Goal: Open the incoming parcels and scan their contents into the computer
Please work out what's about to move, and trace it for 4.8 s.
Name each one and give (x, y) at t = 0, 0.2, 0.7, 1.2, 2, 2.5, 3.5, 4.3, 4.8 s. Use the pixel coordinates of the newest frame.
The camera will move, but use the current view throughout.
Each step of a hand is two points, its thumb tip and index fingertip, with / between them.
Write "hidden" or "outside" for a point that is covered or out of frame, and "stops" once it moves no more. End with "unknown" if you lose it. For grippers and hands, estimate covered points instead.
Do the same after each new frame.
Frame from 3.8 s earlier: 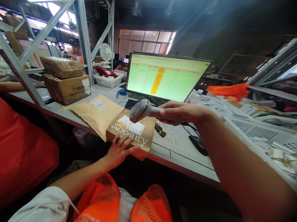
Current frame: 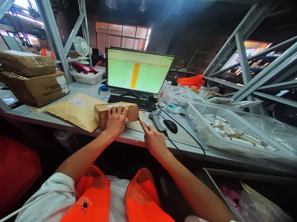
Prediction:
brown cardboard shipping box: (116, 113) (115, 110) (108, 108) (112, 110) (122, 115) (122, 114) (124, 113) (124, 110) (126, 108)
black and yellow utility knife: (143, 125) (150, 122) (149, 103) (143, 103) (167, 112) (101, 100) (150, 124) (147, 130) (147, 130)
left hand: (121, 120)/(127, 106) (118, 115)/(119, 99) (101, 119)/(88, 102) (100, 121)/(91, 105) (107, 123)/(106, 115) unknown
right hand: (148, 134)/(141, 120) (154, 129)/(148, 116) (146, 108)/(145, 99) (141, 109)/(139, 99) (161, 118)/(158, 105) (111, 100)/(105, 100) (148, 122)/(148, 116) (127, 93)/(132, 100) (125, 85)/(136, 92)

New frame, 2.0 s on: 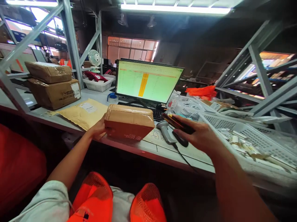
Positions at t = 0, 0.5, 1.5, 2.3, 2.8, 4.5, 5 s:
brown cardboard shipping box: (129, 123) (130, 123) (133, 122) (132, 119) (135, 117) (134, 121) (143, 119)
black and yellow utility knife: (177, 124) (112, 108) (158, 135) (154, 139) stops
right hand: (171, 130)/(167, 116) (122, 109)/(115, 108) (156, 132)/(156, 126) (136, 102)/(141, 109) (134, 95)/(145, 102) (165, 128)/(156, 137) (172, 144)/(175, 128)

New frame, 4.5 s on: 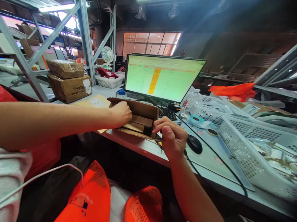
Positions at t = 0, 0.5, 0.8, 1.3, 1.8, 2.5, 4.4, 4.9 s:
brown cardboard shipping box: (136, 118) (144, 116) (152, 112) (176, 123) (187, 133) (173, 98) hidden hidden
flat cream product box: hidden hidden hidden (133, 93) (128, 106) (120, 110) hidden (118, 106)
flat cream product box: hidden hidden hidden (127, 112) (127, 118) (125, 113) hidden (124, 116)
left hand: (122, 119)/(126, 119) (118, 114)/(117, 111) unknown
right hand: (163, 127)/(153, 135) (174, 147)/(181, 129) (162, 144)/(160, 138) (209, 133)/(206, 124) (221, 143)/(217, 139) (189, 95)/(197, 84) outside (168, 133)/(176, 131)

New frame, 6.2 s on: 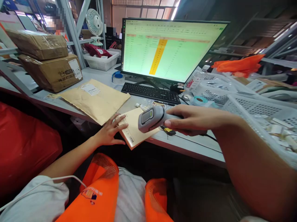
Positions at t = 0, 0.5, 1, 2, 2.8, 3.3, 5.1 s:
gray barcode scanner: (155, 118) (174, 113) (193, 107) (164, 100) (172, 95) (186, 106) (187, 122)
flat cream product box: (136, 126) (114, 108) (118, 110) (139, 129) (129, 117) (121, 111) hidden
flat cream product box: (141, 141) (136, 128) (136, 128) (136, 128) (136, 128) (136, 128) hidden
black computer mouse: (200, 126) (200, 126) (200, 126) (200, 126) hidden hidden (205, 122)
left hand: (125, 142)/(127, 126) (108, 117)/(103, 110) (111, 121)/(104, 114) (122, 133)/(122, 131) (113, 120)/(111, 117) (112, 117)/(107, 113) unknown

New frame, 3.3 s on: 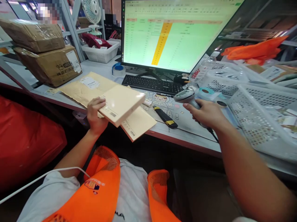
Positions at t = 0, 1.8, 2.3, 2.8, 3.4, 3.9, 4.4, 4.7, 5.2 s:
gray barcode scanner: (189, 97) (190, 115) (190, 115) (186, 107) (173, 97) (166, 89) (166, 93) (171, 99) (180, 103)
small white tube: (148, 102) (148, 102) (148, 102) (148, 102) (144, 104) (145, 106) (143, 108) (144, 103) (275, 87)
right hand: (182, 104)/(189, 108) (203, 114)/(206, 108) (204, 114)/(207, 107) (181, 110)/(189, 111) (180, 98)/(188, 108) (168, 89)/(178, 98) (166, 94)/(174, 103) (166, 104)/(169, 98) (235, 83)/(229, 89)

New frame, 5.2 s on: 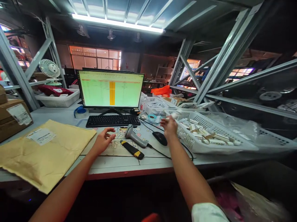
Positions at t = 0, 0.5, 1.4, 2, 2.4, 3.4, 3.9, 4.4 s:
black computer mouse: (160, 138) (158, 136) (158, 135) (158, 136) (158, 137) (155, 131) hidden hidden
left hand: (116, 135)/(114, 131) (116, 130)/(115, 131) (127, 120)/(128, 118) (134, 124)/(134, 121) (129, 121)/(129, 119) (132, 110)/(133, 110) (140, 115)/(142, 114) (141, 114)/(142, 114)
right hand: (157, 116)/(158, 119) (157, 137)/(155, 130) (158, 137)/(156, 132) (158, 137)/(156, 132) (157, 137)/(155, 133) (159, 122)/(157, 119) (151, 127)/(148, 123) (145, 130)/(142, 126)

